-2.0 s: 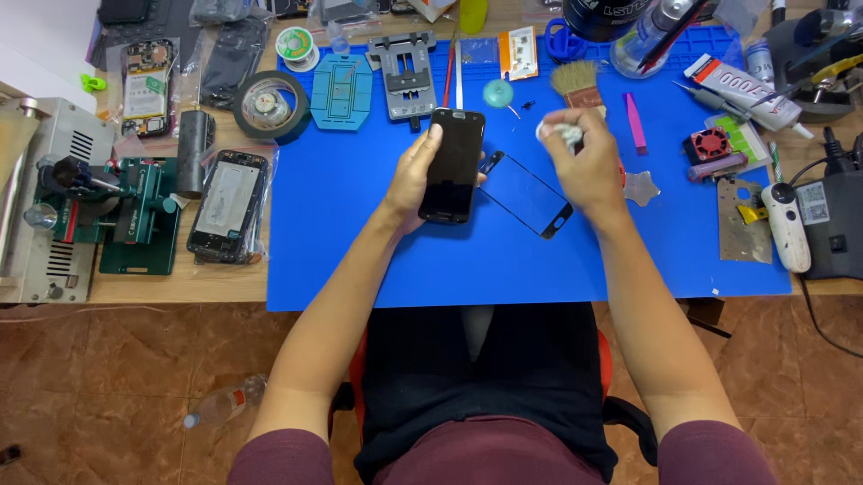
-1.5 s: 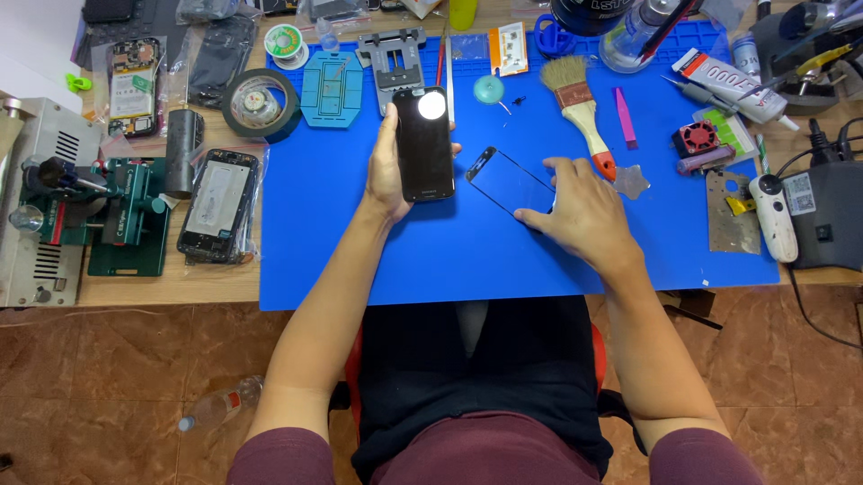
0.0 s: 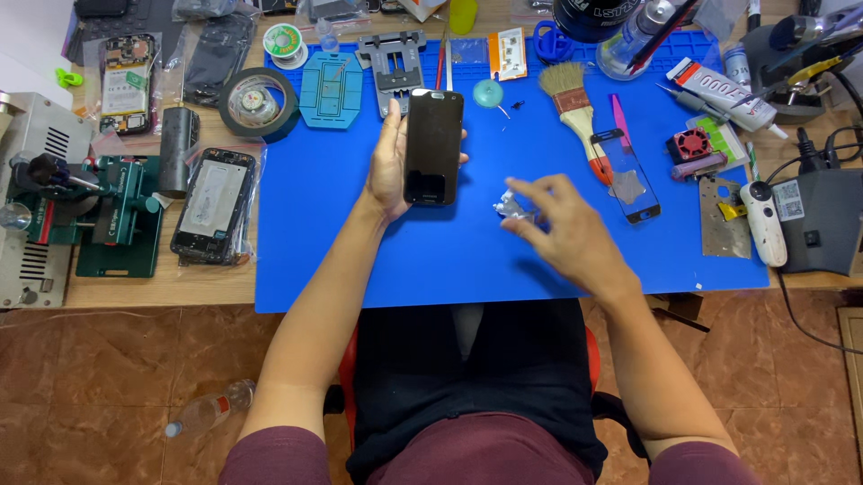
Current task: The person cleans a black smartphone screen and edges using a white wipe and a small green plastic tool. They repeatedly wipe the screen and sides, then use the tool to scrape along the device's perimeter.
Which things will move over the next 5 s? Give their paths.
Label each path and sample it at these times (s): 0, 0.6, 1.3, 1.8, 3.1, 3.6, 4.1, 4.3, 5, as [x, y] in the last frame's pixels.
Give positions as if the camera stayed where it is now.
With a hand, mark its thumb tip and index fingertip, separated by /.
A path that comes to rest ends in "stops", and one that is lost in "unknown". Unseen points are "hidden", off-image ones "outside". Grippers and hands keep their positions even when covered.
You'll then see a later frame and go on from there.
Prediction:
black smartphone: [433, 148] [438, 149] [439, 149] [442, 153] [424, 164] [429, 166] [435, 162] [440, 166] [438, 175]
crumpled white wipe: [511, 206] [694, 19] [572, 115] [492, 178] [423, 118] [419, 145] [473, 122] [449, 109] [458, 143]
left hand: [396, 103]/[449, 112] [400, 106]/[460, 111] [401, 107]/[462, 111] [426, 116]/[467, 127] [419, 117]/[459, 121] [399, 113]/[469, 128] [423, 119]/[468, 135] [432, 127]/[464, 136] [444, 139]/[459, 147]
right hand: [504, 226]/[507, 189] [699, 25]/[696, 18] [666, 3]/[660, 8] [510, 188]/[495, 182] [431, 133]/[419, 132] [429, 158]/[419, 157] [484, 137]/[475, 137] [459, 125]/[451, 123] [469, 162]/[457, 158]

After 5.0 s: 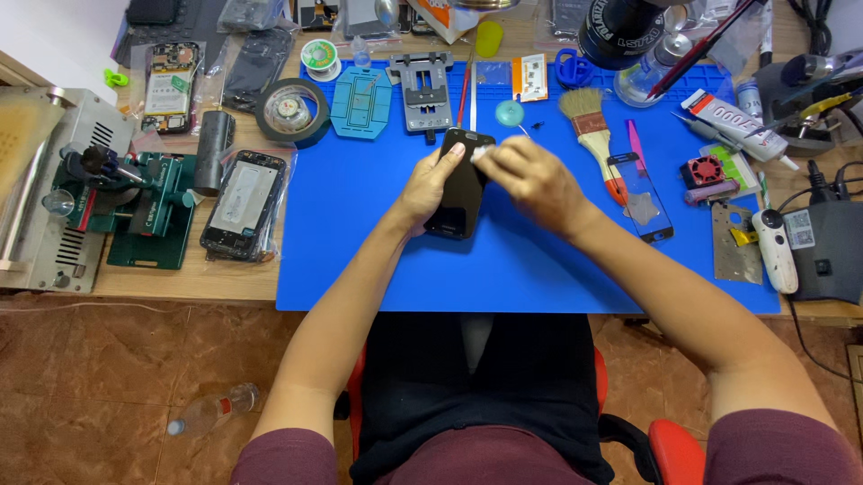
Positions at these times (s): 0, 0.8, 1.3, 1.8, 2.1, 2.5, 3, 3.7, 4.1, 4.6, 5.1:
black smartphone: [458, 185] [456, 180] [453, 179] [454, 179] [454, 183] [456, 180] [452, 171] [439, 141] [419, 140] [431, 137] [458, 152]
crumpled white wipe: [480, 155] [475, 194] [469, 210] [473, 199] [481, 152] [476, 195] [471, 228] [434, 193] [447, 183] [439, 190] [665, 166]
left hand: [466, 150]/[479, 159] [469, 146]/[482, 155] [460, 148]/[471, 155] [460, 147]/[471, 152] [467, 149]/[475, 151] [464, 150]/[473, 146] [452, 140]/[467, 141] [409, 121]/[465, 135] [386, 125]/[437, 123] [401, 132]/[457, 136] [425, 124]/[482, 129]
right hand: [490, 174]/[478, 169] [484, 209]/[474, 205] [480, 225]/[470, 221] [483, 217]/[471, 211] [496, 166]/[482, 166] [495, 203]/[478, 204] [484, 230]/[473, 234] [440, 207]/[431, 207] [453, 194]/[447, 194] [444, 204]/[435, 202] [628, 167]/[629, 170]

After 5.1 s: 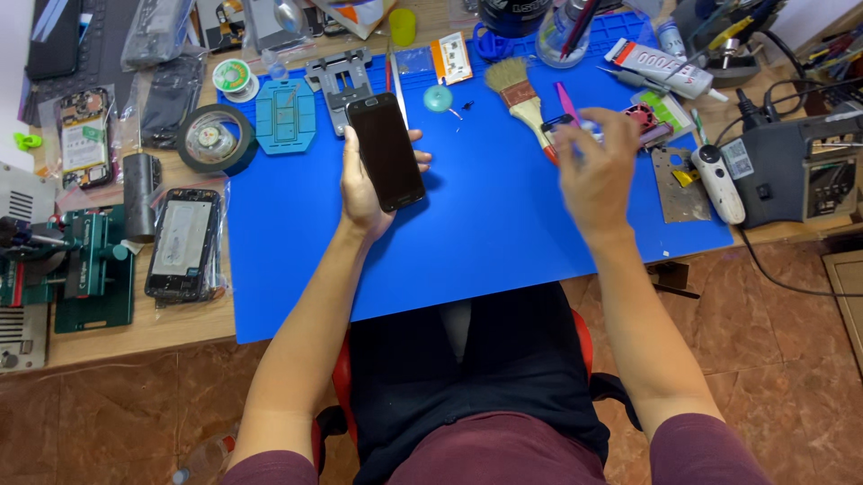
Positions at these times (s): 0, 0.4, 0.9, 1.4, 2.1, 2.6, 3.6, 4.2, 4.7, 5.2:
black smartphone: [386, 152] [425, 216] [425, 238] [351, 185] [355, 207] [356, 208] [359, 212] [367, 140] stops
crumpled white wipe: [589, 128] [596, 112] stops
thin star-shaped metal pry tool: [582, 169] [582, 169] [582, 169] [582, 169] [582, 169] [582, 169] hidden [482, 139] [412, 81] [420, 89]
left hand: [345, 131]/[406, 125] [396, 173]/[429, 147] [379, 184]/[424, 171] [306, 175]/[358, 154] [314, 193]/[366, 173] [315, 192]/[369, 176] [325, 192]/[374, 186] [371, 112]/[377, 118] [380, 99]/[381, 107] [405, 113]/[390, 111]
right hand: [558, 135]/[561, 137] [361, 152]/[350, 68] [345, 176]/[352, 75] [402, 321]/[393, 238] [649, 154]/[665, 138] [506, 138]/[524, 118] [584, 170]/[586, 140] [477, 157]/[474, 117] [419, 84]/[408, 79] [419, 95]/[418, 66]

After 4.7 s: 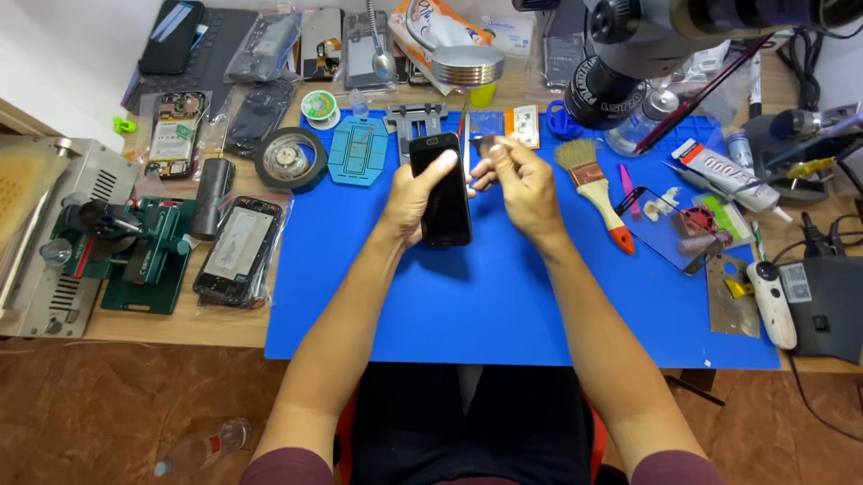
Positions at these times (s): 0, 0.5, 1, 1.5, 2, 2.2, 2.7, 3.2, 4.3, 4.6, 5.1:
black smartphone: [441, 190] [440, 194] [446, 193] [437, 188] [437, 189] [443, 195] [454, 204] [454, 206] [462, 207] stops
thin star-shaped metal pry tool: [488, 148] [495, 157] [503, 160] [497, 169] [496, 166] [500, 167] [508, 165] [509, 169] [513, 171] [514, 174] [509, 177]
left hand: [457, 161]/[455, 166] [478, 179]/[463, 172] [473, 177]/[467, 167] [459, 171]/[455, 160] [459, 172]/[455, 164] [458, 170]/[460, 168] [470, 181]/[473, 175] [473, 182]/[477, 177] [481, 189]/[490, 174] [482, 190]/[487, 161] [464, 175]/[482, 159]
right hand: [496, 154]/[485, 146] [495, 165]/[498, 138] [493, 162]/[501, 147] [486, 169]/[492, 145] [494, 166]/[499, 156] [489, 171]/[494, 163] [491, 168]/[493, 172] [490, 170]/[497, 179] [496, 172]/[500, 185] [496, 177]/[502, 189] [490, 182]/[496, 191]

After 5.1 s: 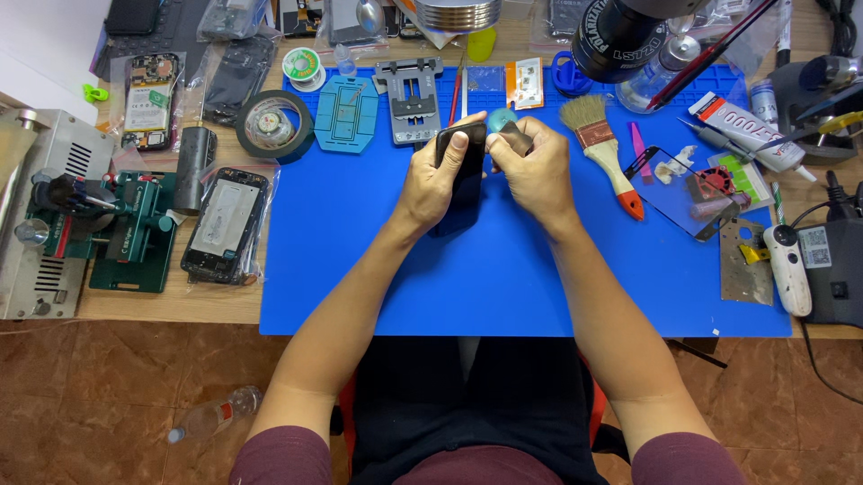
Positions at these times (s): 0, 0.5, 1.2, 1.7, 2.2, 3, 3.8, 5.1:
black smartphone: [460, 179] [451, 175] [415, 151] [453, 174] [453, 177] [446, 167] [483, 143] [455, 195]
thin star-shaped metal pry tool: [511, 139] [499, 148] [476, 170] [503, 133] [511, 132] [518, 130] hidden [503, 151]
left hand: [462, 138]/[481, 120] [462, 135]/[471, 123] [402, 107]/[416, 85] [468, 125]/[480, 130] [475, 129]/[485, 135] [448, 128]/[453, 106] [433, 143]/[450, 137] [478, 199]/[485, 174]
right hand: [491, 145]/[498, 156] [478, 157]/[482, 164] [465, 183]/[493, 188] [489, 137]/[487, 138] [491, 131]/[491, 137] [500, 126]/[509, 97] [520, 112]/[515, 122] [469, 157]/[473, 149]

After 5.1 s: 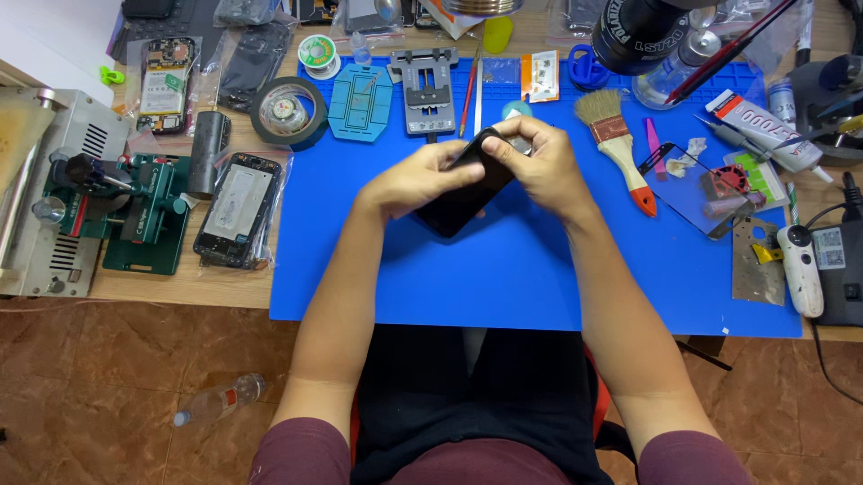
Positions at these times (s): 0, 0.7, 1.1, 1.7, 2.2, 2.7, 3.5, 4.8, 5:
black smartphone: [468, 185] [453, 137] [468, 151] [468, 153] [460, 162] [457, 164] [463, 159] [484, 157] [482, 156]
thin star-shaped metal pry tool: [518, 141] [525, 122] [532, 119] [538, 119] [523, 134] [520, 135] [519, 136] [529, 120] [530, 116]
left hand: [492, 188]/[498, 165] [481, 136]/[471, 111] [500, 156]/[492, 126] [488, 162]/[485, 133] [475, 170]/[477, 140] [475, 171]/[478, 136] [479, 175]/[482, 138] [492, 196]/[490, 123] [494, 194]/[493, 117]
right hand: [483, 146]/[487, 139] [504, 122]/[506, 131] [515, 117]/[514, 130] [519, 117]/[519, 127] [499, 134]/[504, 135] [498, 133]/[500, 136] [499, 133]/[502, 137] [510, 130]/[515, 142] [511, 125]/[515, 137]

